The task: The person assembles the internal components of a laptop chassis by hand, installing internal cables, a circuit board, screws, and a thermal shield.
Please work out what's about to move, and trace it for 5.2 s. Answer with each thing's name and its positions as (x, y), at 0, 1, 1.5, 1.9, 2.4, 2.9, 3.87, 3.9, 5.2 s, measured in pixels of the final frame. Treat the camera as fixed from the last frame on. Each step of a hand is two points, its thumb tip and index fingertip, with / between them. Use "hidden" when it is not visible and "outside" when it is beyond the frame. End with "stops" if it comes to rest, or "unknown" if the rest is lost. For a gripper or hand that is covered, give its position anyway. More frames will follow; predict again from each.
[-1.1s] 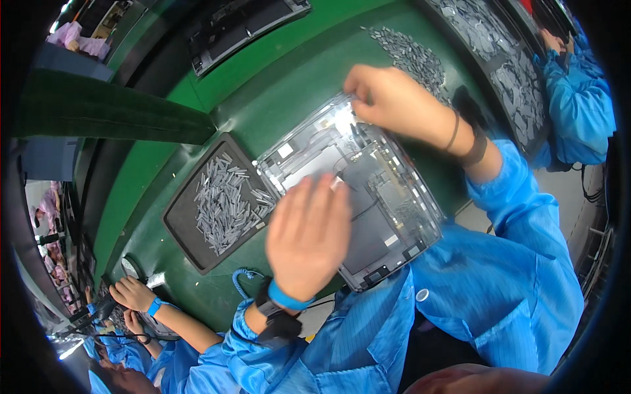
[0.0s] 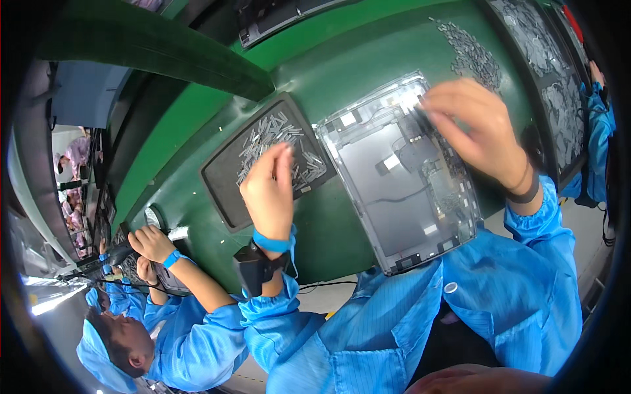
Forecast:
left hand: (285, 154)/(283, 149) (390, 106)/(382, 81) (388, 92)/(387, 87) (389, 95)/(389, 87) (388, 91)/(389, 85) (386, 97)/(385, 92) (389, 97)/(381, 96) (390, 96)/(381, 96) (392, 156)/(413, 131)
right hand: (432, 115)/(426, 106) (432, 111)/(432, 106) (421, 90)/(424, 85) (418, 95)/(423, 91) (413, 84)/(414, 80) (414, 91)/(417, 87) (413, 93)/(412, 88) (412, 92)/(412, 87) (444, 136)/(437, 125)

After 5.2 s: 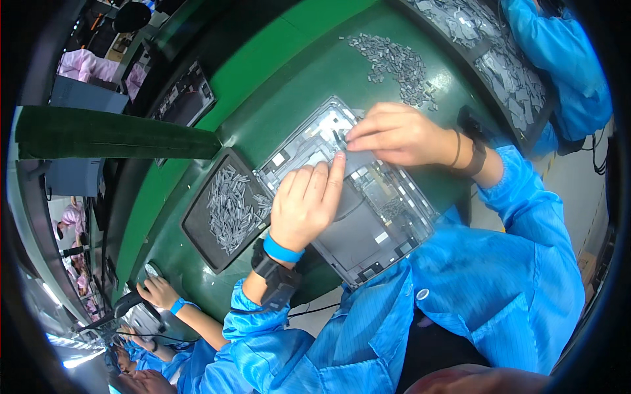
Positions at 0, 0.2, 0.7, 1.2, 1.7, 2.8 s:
left hand: (327, 182)/(337, 156) (316, 151)/(321, 126) (317, 125)/(318, 112) (314, 124)/(316, 114) (315, 127)/(323, 110) (317, 239)/(287, 215)
right hand: (372, 149)/(356, 144) (373, 150)/(360, 145) (356, 135)/(345, 123) (358, 141)/(346, 126) (358, 139)/(351, 126) (393, 182)/(386, 129)

